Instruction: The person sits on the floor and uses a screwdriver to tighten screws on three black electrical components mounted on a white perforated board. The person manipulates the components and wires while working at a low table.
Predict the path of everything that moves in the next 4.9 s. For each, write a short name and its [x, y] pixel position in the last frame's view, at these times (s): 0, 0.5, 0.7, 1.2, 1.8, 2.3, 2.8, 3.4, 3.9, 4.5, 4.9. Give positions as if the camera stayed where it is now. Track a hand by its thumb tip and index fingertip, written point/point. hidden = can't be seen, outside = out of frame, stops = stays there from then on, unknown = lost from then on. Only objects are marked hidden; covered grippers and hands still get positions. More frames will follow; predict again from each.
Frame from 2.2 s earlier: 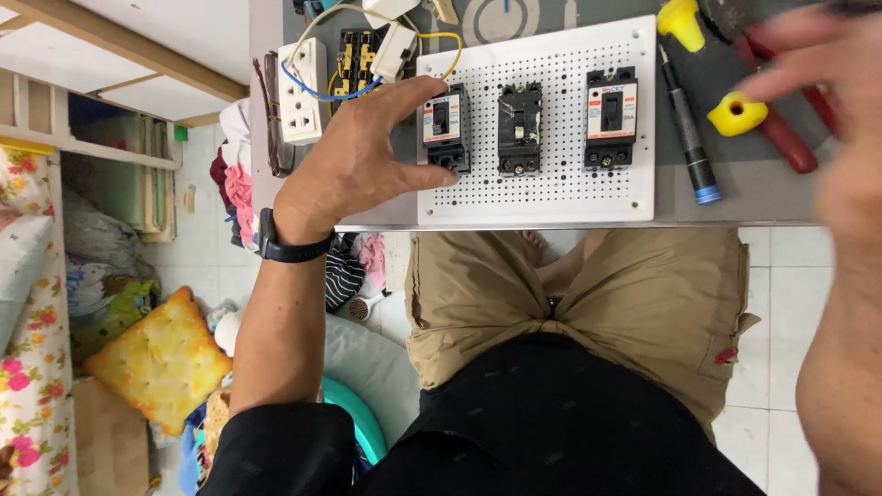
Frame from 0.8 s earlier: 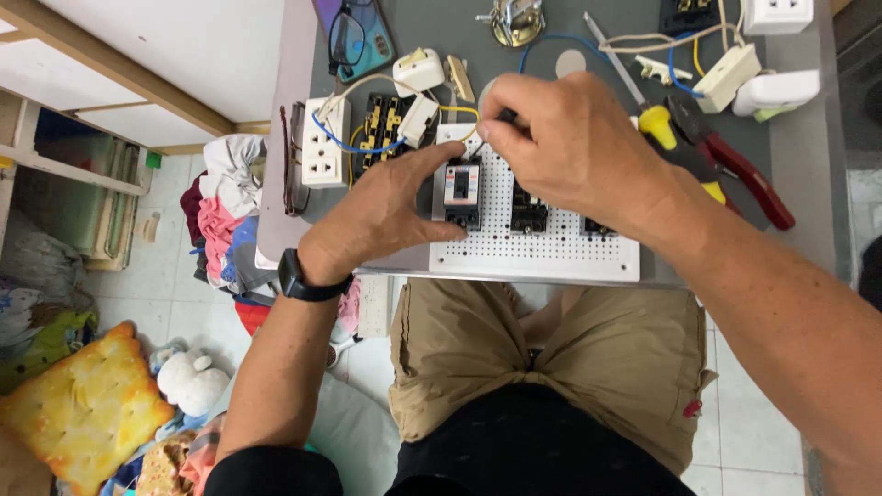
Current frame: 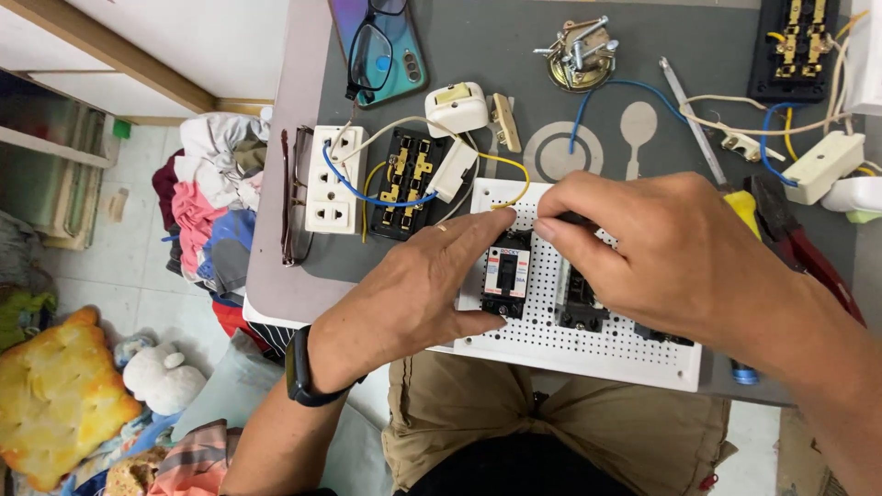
small thin black screwdriver: [562, 220] [549, 217] [549, 210] [548, 195] [527, 216] [517, 221] [515, 224] [551, 292] hidden hidden hidden
left hand: [501, 325]/[509, 215] [496, 324]/[499, 218] [500, 324]/[496, 222] [512, 326]/[478, 220] [506, 326]/[477, 226] [505, 326]/[483, 232] [509, 326]/[489, 232] [512, 334]/[491, 235] [505, 331]/[494, 237] [481, 328]/[498, 247] [484, 328]/[497, 251]
right hand: [550, 227]/[556, 221] [522, 226]/[574, 224] [491, 226]/[566, 229] [530, 185]/[573, 173] [533, 196]/[586, 208] [511, 210]/[562, 192] [505, 215]/[534, 182] [525, 331]/[535, 329] [514, 306]/[557, 303] [471, 307]/[522, 281] [485, 314]/[527, 294]

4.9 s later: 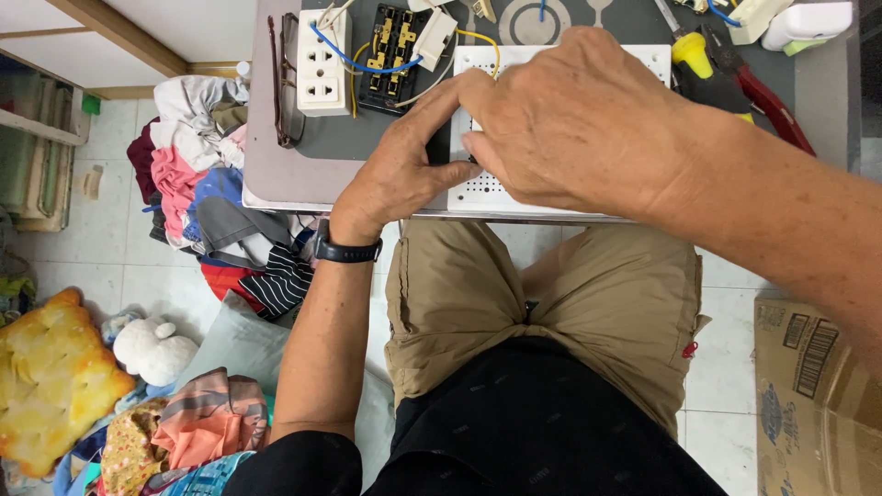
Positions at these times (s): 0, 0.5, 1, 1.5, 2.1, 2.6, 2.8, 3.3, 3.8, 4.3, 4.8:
black screwdriver with blue cap: [684, 144] [684, 144] [684, 144] [684, 144] [702, 141] [789, 141] [773, 149] [760, 147] [715, 84] [694, 111] hidden
left hand: [473, 169]/[479, 80] [478, 167]/[481, 76] [482, 173]/[482, 74] [483, 175]/[479, 76] [490, 172]/[477, 74] [603, 188]/[623, 101] [619, 183]/[645, 100] [627, 186]/[673, 102] [615, 174]/[649, 102] [611, 174]/[665, 78] [614, 176]/[665, 82]
right hand: [472, 127]/[508, 101] [505, 127]/[505, 122] [515, 93]/[537, 98] outside [703, 173]/[720, 169] [843, 107]/[854, 126] [749, 122]/[784, 137] [705, 145]/[757, 155] [664, 99]/[708, 91] [647, 135]/[743, 97] [645, 133]/[734, 83]

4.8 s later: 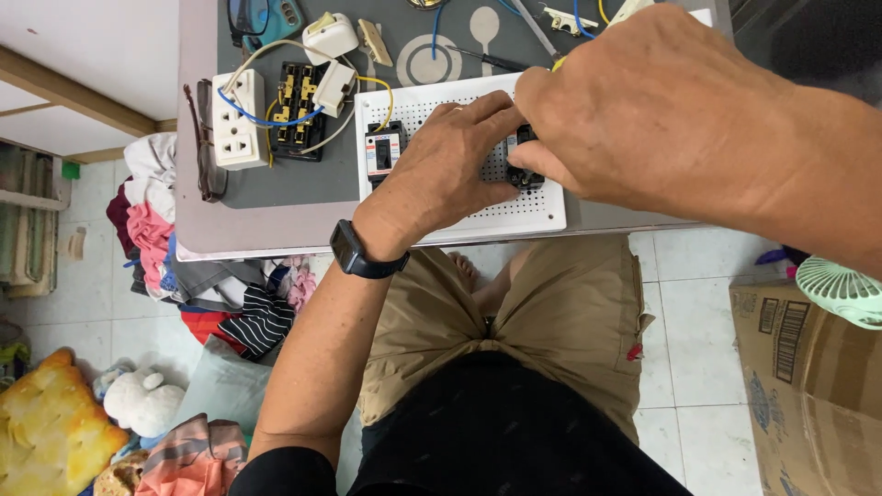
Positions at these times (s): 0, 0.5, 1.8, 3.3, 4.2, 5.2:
left hand: [517, 197]/[539, 109] [514, 193]/[535, 116] [515, 191]/[523, 96] [544, 181]/[527, 98] [503, 110]/[502, 117] [540, 135]/[492, 129]
right hand: [516, 161]/[582, 108] [524, 170]/[573, 112] [527, 149]/[574, 105] [500, 74]/[557, 36] [484, 64]/[534, 52] [564, 82]/[566, 110]

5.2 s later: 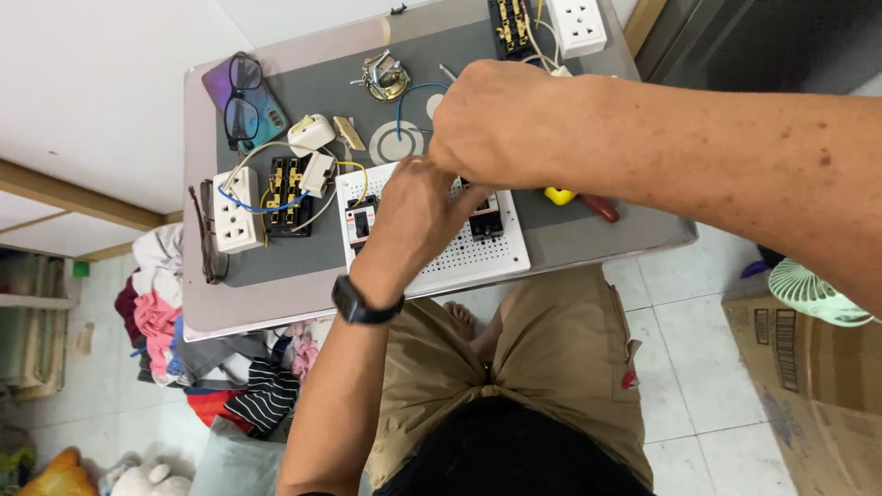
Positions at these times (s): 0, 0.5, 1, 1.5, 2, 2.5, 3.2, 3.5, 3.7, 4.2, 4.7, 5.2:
black screwdriver with blue cap: hidden hidden [475, 158] [469, 161] [467, 163] [463, 164] stops
left hand: [487, 187]/[446, 187] [403, 262]/[363, 187] [392, 258]/[346, 187] [387, 258]/[344, 189] [385, 258]/[342, 188] [385, 258]/[345, 190] [387, 258]/[349, 191] [388, 257]/[349, 191] [387, 258]/[348, 192] [386, 257]/[351, 192] [385, 260]/[349, 194] [439, 266]/[407, 187]
right hand: [495, 145]/[502, 166] [505, 133]/[500, 142] [483, 154]/[499, 139] [468, 153]/[507, 125] [476, 139]/[503, 132] [482, 131]/[484, 138] [486, 128]/[491, 140] [486, 139]/[504, 138] [474, 148]/[499, 139] [481, 141]/[495, 151] [491, 131]/[499, 140] [479, 144]/[478, 148]

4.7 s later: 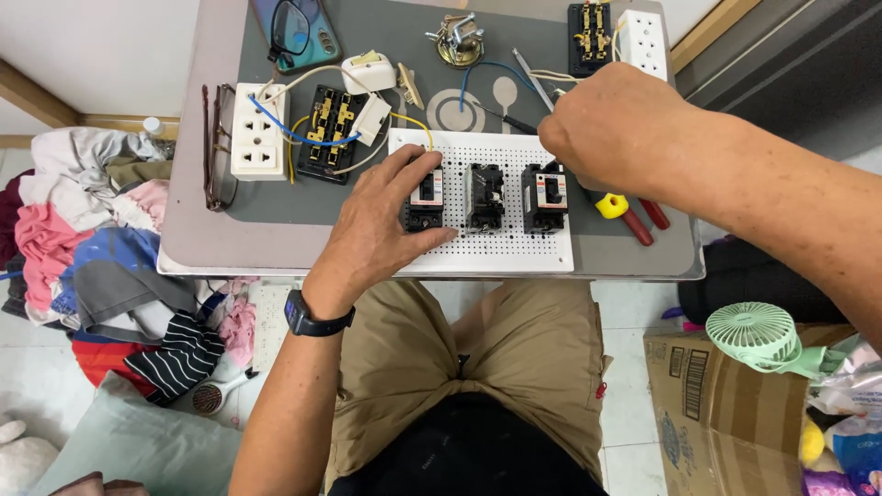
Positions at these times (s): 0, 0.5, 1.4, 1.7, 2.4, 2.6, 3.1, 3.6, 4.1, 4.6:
black screwdriver with blue cap: [555, 164] [553, 165] hidden hidden [592, 213] [589, 211] [592, 216] hidden hidden hidden
left hand: [451, 234]/[436, 155] [518, 254]/[515, 165] [524, 246]/[564, 194] [522, 248]/[565, 193] [528, 235]/[546, 186] [503, 237]/[514, 185] [455, 238]/[434, 155] [452, 236]/[433, 159] stops
right hand: [598, 134]/[598, 145] [581, 143]/[572, 146] [567, 154]/[558, 146] [577, 143]/[566, 146] [606, 221]/[638, 208] [607, 215]/[632, 208] [605, 219]/[635, 216] [594, 222]/[597, 245] [600, 208]/[601, 230] [611, 209]/[603, 231]

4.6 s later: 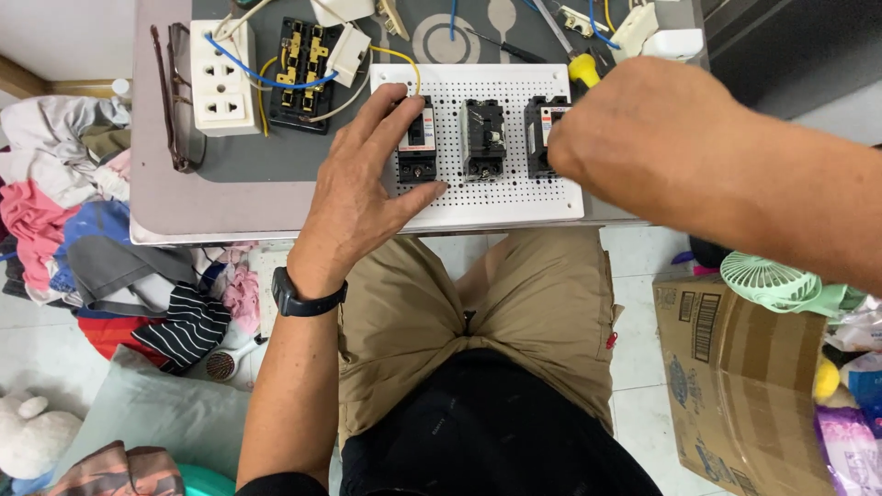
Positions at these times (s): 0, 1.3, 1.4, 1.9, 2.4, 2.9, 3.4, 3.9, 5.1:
left hand: [442, 185]/[419, 99] [480, 188]/[486, 83] [479, 188]/[486, 82] [481, 187]/[485, 86] [483, 187]/[488, 85] [469, 192]/[480, 66] [437, 203]/[416, 84] [435, 197]/[415, 84] [440, 169]/[418, 72]
right hand: [622, 142]/[612, 168] [602, 130]/[608, 152] [605, 131]/[610, 150] [589, 136]/[584, 165] [583, 137]/[580, 164] [581, 131]/[583, 153] [585, 141]/[579, 162] [583, 141]/[587, 169] [570, 55]/[567, 80]

